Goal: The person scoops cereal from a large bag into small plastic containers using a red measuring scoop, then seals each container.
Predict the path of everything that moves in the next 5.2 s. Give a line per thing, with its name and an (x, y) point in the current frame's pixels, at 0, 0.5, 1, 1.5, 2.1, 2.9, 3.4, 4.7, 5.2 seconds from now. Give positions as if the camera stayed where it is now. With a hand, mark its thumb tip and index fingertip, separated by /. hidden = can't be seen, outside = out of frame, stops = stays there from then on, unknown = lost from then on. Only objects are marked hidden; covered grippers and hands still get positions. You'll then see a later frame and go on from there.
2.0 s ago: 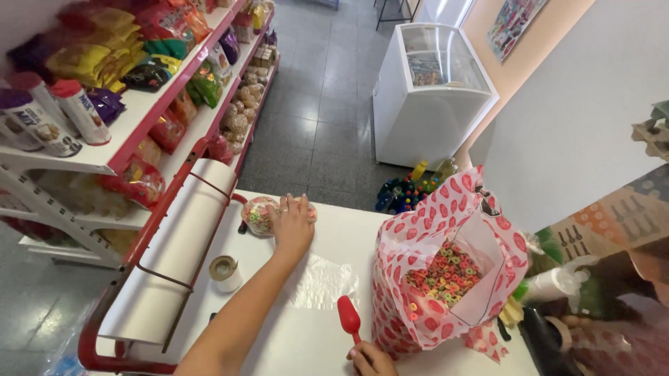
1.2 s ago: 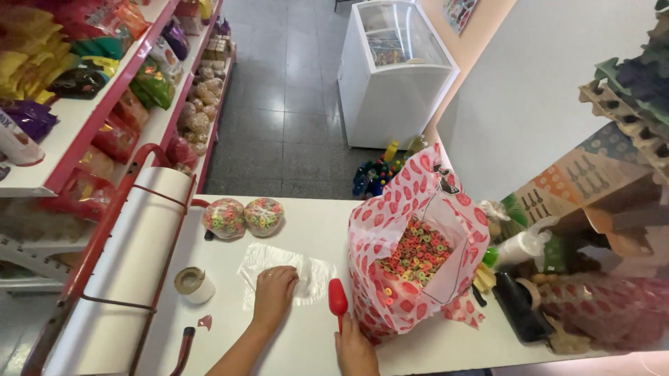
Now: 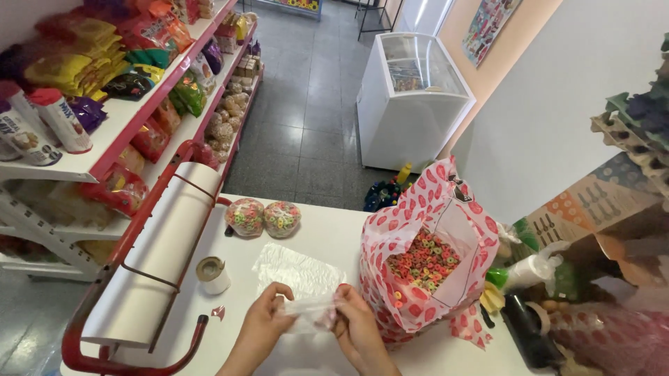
red plastic scoop: (342, 295) (342, 295) (342, 295) (342, 295) (342, 295) (342, 295) (342, 295) (365, 321) (377, 291)
small clear plastic bag: (308, 313) (306, 320) (320, 321) (304, 330) (314, 346) (310, 322) (316, 328) (295, 312) (332, 306)
left hand: (293, 319)/(291, 304) (275, 316)/(286, 291) (298, 344)/(314, 314) (272, 305)/(267, 331) outside (293, 328)/(291, 330) (279, 352)/(275, 350) (263, 324)/(279, 316) (307, 297)/(318, 298)
right hand: (333, 297)/(339, 300) (326, 303)/(326, 287) (329, 295)/(322, 286) (343, 293)/(321, 304) (318, 372)/(333, 357) (335, 336)/(314, 332) (339, 344)/(355, 344) (387, 363)/(383, 340) (418, 265)/(439, 260)

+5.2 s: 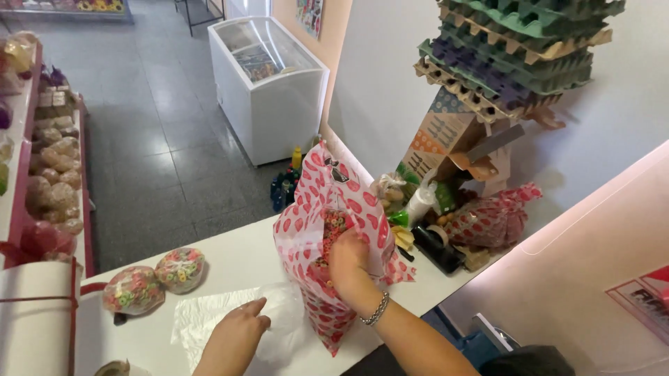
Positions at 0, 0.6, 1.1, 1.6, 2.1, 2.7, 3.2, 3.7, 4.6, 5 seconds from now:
red plastic scoop: (315, 293) (314, 261) (330, 256) (342, 304) (287, 346) (372, 279) (339, 227) (344, 242) (356, 275) (321, 332)
small clear plastic bag: (280, 329) (269, 332) (272, 330) (286, 335) (283, 348) outside outside outside outside (260, 369)
left hand: (251, 336)/(262, 330) (245, 350)/(253, 343) (245, 361)/(252, 354) outside outside outside (278, 285)/(271, 246) (299, 275)/(284, 224) (247, 370)/(254, 365) (242, 370)/(244, 354)
right hand: (341, 248)/(356, 235) (315, 259)/(309, 245) (356, 274)/(347, 255) (384, 317)/(363, 301) (319, 358)/(296, 333) (418, 308)/(394, 271) (344, 244)/(349, 224) (313, 255)/(319, 241) (385, 299)/(371, 274) (359, 351)/(341, 326)

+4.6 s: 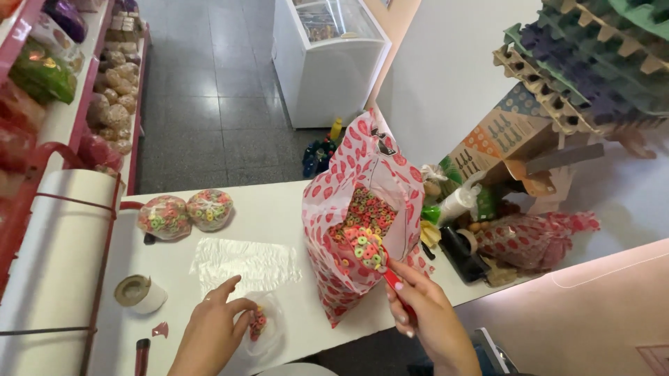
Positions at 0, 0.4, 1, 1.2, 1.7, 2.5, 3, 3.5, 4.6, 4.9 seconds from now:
red plastic scoop: (372, 254) (327, 299) (266, 301) (275, 301) (307, 298) (356, 201) (347, 210) (340, 217) (376, 258) (352, 281)
small clear plastic bag: (261, 324) (260, 317) (254, 323) (262, 313) (277, 301) stops
left hand: (248, 315)/(255, 312) (243, 313)/(248, 300) (230, 324)/(239, 302) (232, 325)/(244, 302) (246, 327)/(260, 324) (291, 253)/(297, 223) (318, 251)/(307, 204) (298, 255)/(293, 207) (250, 293)/(261, 282) (257, 298)/(262, 275)
right hand: (397, 284)/(387, 257) (358, 327)/(345, 298) (287, 325)/(273, 298) (301, 328)/(284, 300) (343, 327)/(322, 294) (363, 240)/(365, 201) (336, 221)/(335, 218) (339, 225)/(340, 213) (402, 292)/(400, 263) (383, 314)/(375, 284)

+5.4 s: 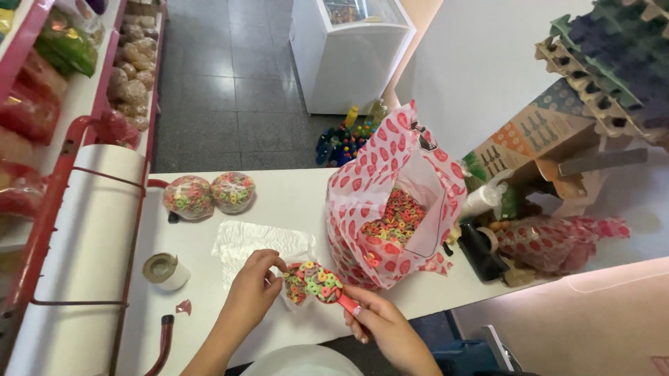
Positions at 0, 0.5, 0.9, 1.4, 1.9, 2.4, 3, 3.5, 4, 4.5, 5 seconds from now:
red plastic scoop: (327, 287) (308, 276) (414, 221) (384, 210) (363, 202) (389, 219) (407, 267) (365, 289) (306, 287) (334, 274) (294, 251)
small clear plastic bag: (297, 284) (293, 290) (298, 285) (298, 285) (298, 285) (298, 285) (298, 285) (298, 283) (298, 286) (289, 286) (282, 290)
left hand: (275, 283)/(286, 276) (278, 286)/(288, 278) (294, 246)/(303, 225) (344, 167)/(349, 172) (346, 170)/(347, 177) (321, 235)/(323, 222) (288, 274)/(298, 269) (284, 273)/(291, 263) (282, 275)/(295, 261) (279, 275)/(271, 255) (261, 280)/(246, 300)
right hand: (355, 308)/(339, 285) (343, 309)/(319, 281) (430, 272)/(431, 226) (349, 208)/(352, 201) (363, 207)/(364, 199) (397, 247)/(390, 224) (430, 307)/(411, 296) (396, 326)/(377, 304) (328, 306)/(316, 287) (360, 308)/(353, 282) (302, 275)/(308, 289)

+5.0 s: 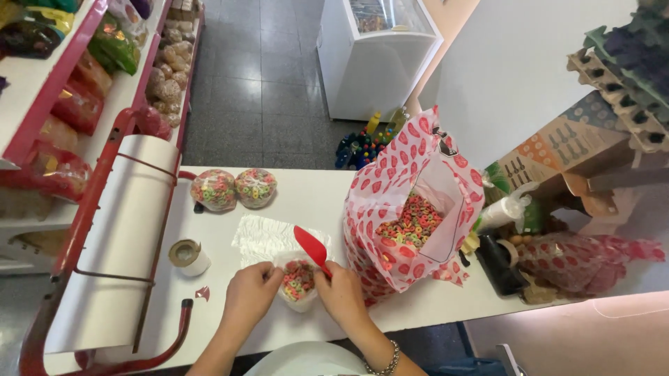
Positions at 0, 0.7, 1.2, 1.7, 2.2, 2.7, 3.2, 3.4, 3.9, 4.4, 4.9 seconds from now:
red plastic scoop: (311, 247) (343, 258) (412, 206) (398, 211) (387, 216) (423, 256) (372, 291) (331, 289) (306, 278) (436, 244) (423, 240)
small clear plastic bag: (298, 282) (302, 287) (314, 298) (314, 298) (314, 298) (314, 298) (297, 288) (295, 289) (293, 297) (299, 295) (299, 295)
left hand: (278, 271)/(263, 289) (290, 297)/(301, 290) (338, 208)/(337, 200) (354, 178)/(368, 184) (340, 204)/(337, 204) (294, 280)/(301, 273) (281, 288)/(287, 265) (280, 289)/(290, 259) (276, 292)/(293, 259) (308, 251)/(319, 228) (364, 177)/(369, 184)
right hand: (317, 271)/(322, 285) (339, 280)/(333, 284) (422, 245)/(431, 210) (378, 234)/(379, 233) (392, 223)/(394, 209) (443, 281)/(443, 262) (397, 317)/(390, 287) (353, 305)/(342, 284) (327, 300)/(308, 276) (448, 287)/(460, 245) (394, 215)/(408, 205)

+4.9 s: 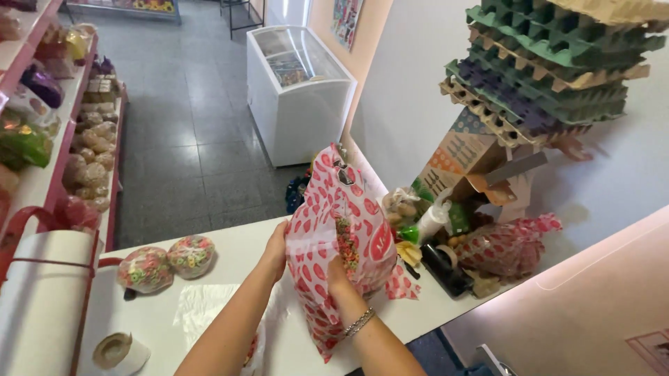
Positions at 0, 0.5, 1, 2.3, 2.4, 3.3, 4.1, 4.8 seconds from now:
red plastic scoop: (350, 259) (341, 259) (333, 258) (292, 326) (280, 329) (369, 271) (347, 259) (332, 252)
small clear plastic bag: (254, 350) (254, 350) (254, 350) (231, 342) (230, 343) (230, 335) stops
left hand: (290, 215)/(300, 221) (282, 212)/(294, 217) (265, 257)/(264, 250) (223, 335)/(233, 322) (223, 334)/(230, 315) (216, 326)/(232, 302) (282, 234)/(297, 232) (249, 273)/(255, 261)
right hand: (335, 244)/(346, 231) (310, 247)/(309, 238) (344, 278)/(348, 254) (318, 345)/(306, 314) (305, 344)/(292, 317) (398, 306)/(386, 267) (321, 258)/(316, 254) (345, 275)/(349, 254)

